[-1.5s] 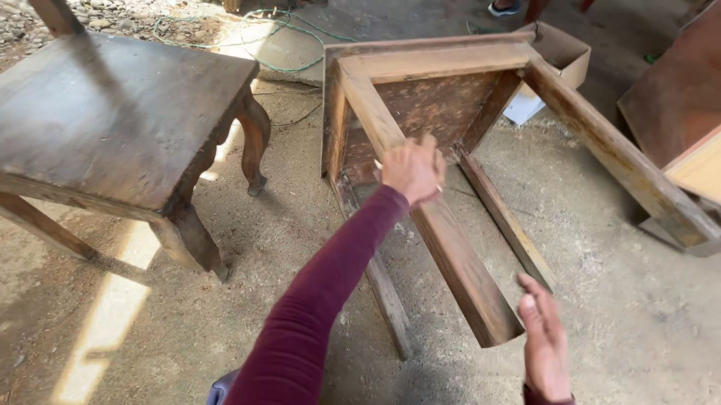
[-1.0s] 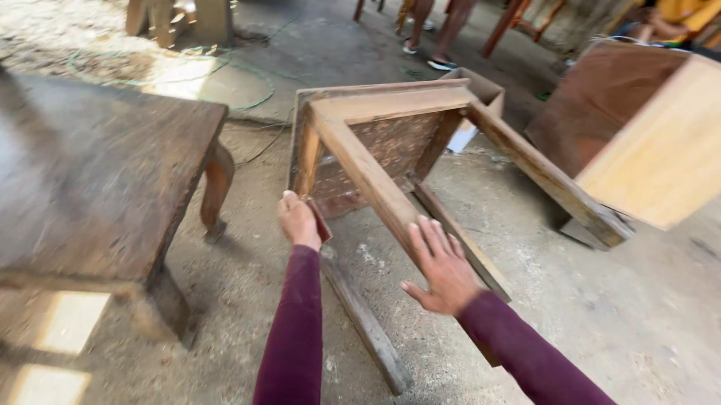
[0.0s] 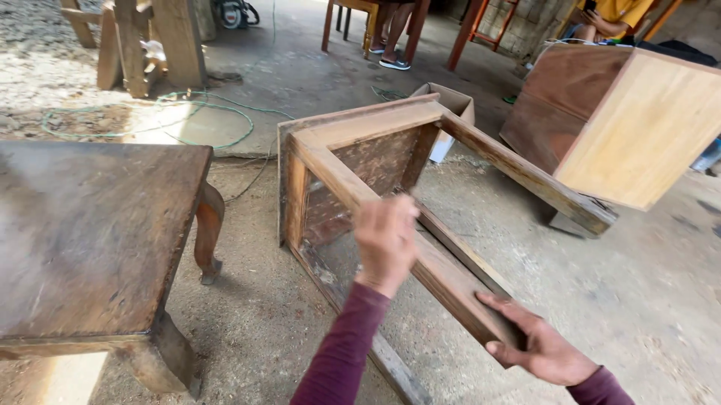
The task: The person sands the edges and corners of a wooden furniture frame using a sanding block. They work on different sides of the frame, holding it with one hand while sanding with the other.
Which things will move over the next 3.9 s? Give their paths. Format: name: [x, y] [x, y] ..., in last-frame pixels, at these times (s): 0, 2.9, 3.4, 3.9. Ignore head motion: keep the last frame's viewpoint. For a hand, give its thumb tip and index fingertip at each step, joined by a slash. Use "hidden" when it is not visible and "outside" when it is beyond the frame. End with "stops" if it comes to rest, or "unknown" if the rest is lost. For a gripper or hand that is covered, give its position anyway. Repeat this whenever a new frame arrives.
left hand: [410, 210]/[408, 207] [369, 179]/[353, 172] [350, 179]/[341, 183] [394, 225]/[389, 215]

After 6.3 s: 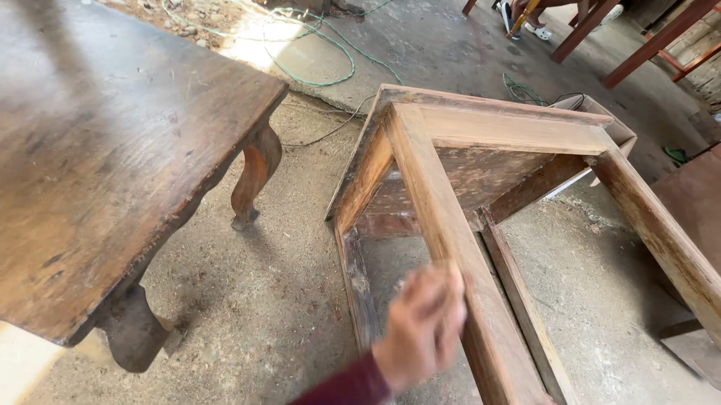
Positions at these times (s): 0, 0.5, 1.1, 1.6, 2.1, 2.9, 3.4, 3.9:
folded reddish-brown sandpaper: hidden [418, 246] [425, 241] [443, 343] [520, 395] outside outside hidden
left hand: [462, 307]/[459, 298] [435, 238]/[435, 223] [440, 237]/[430, 219] [458, 319]/[456, 290] outside/[527, 390] outside outside [495, 199]/[468, 165]

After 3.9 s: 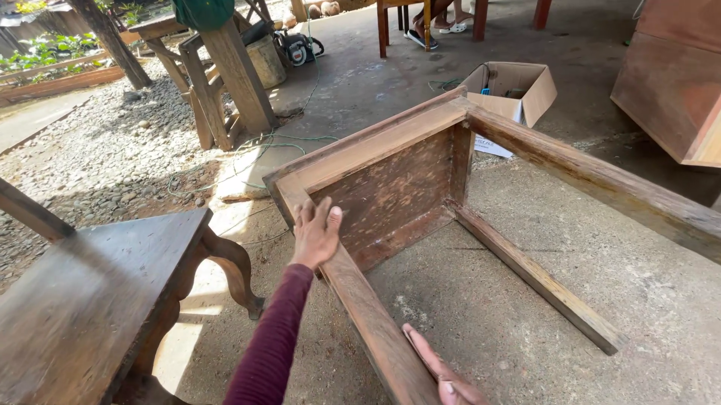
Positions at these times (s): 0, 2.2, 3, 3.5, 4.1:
left hand: [341, 208]/[327, 194] [331, 224]/[307, 204] [326, 222]/[304, 209] stops
right hand: [442, 374]/[413, 335] [447, 383]/[443, 362] [449, 388]/[445, 359] [438, 392]/[429, 349] [380, 293]/[372, 269]

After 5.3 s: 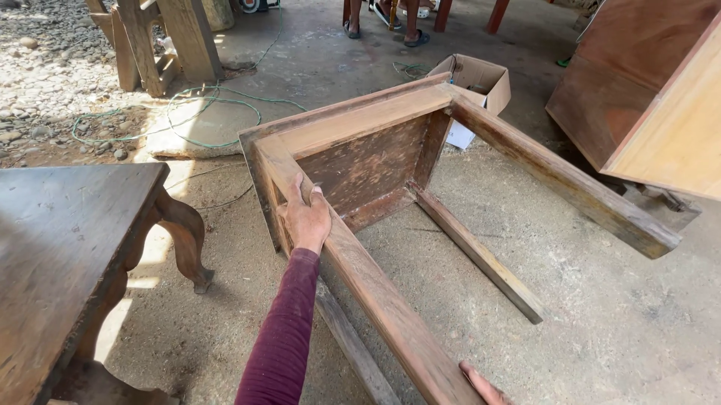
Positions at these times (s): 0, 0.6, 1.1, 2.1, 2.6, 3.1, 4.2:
left hand: [316, 190]/[294, 174] [314, 191]/[294, 174] [123, 287]/[82, 276] [120, 317]/[74, 300] [96, 330]/[64, 306] [106, 329]/[81, 300] [487, 281]/[475, 249]
right hand: [468, 398]/[463, 360] [436, 388]/[419, 329] [330, 247]/[330, 208] [352, 307]/[336, 262] [405, 378]/[387, 322] [370, 327]/[361, 276] [472, 258]/[467, 253]

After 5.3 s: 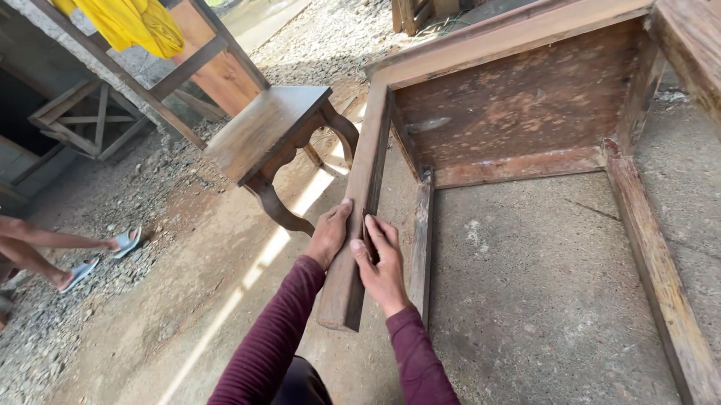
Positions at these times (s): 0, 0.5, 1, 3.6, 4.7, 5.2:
folded reddish-brown sandpaper: [370, 243] [407, 239] [368, 263] hidden [346, 286] [339, 306]
right hand: [356, 242]/[368, 216] [414, 241]/[422, 225] [359, 277]/[361, 253] unknown

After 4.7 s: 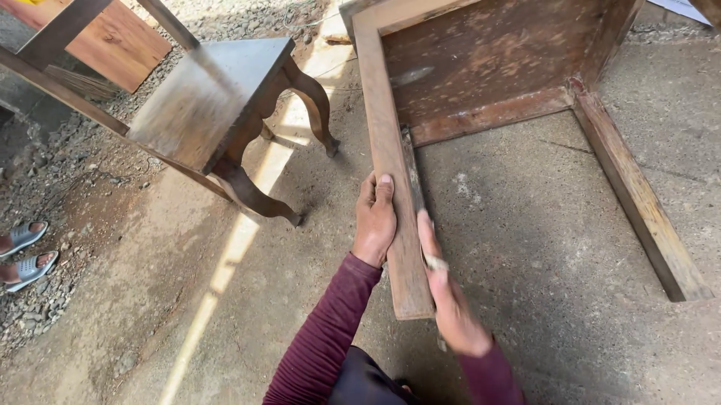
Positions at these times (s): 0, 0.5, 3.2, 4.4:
folded reddish-brown sandpaper: [434, 264] [438, 288] [452, 258] hidden
left hand: [384, 178]/[386, 170] [383, 177]/[387, 170] [417, 129]/[393, 111] [407, 128]/[382, 100]
right hand: [441, 265]/[428, 216] [446, 297]/[434, 238] [465, 268]/[442, 240] unknown

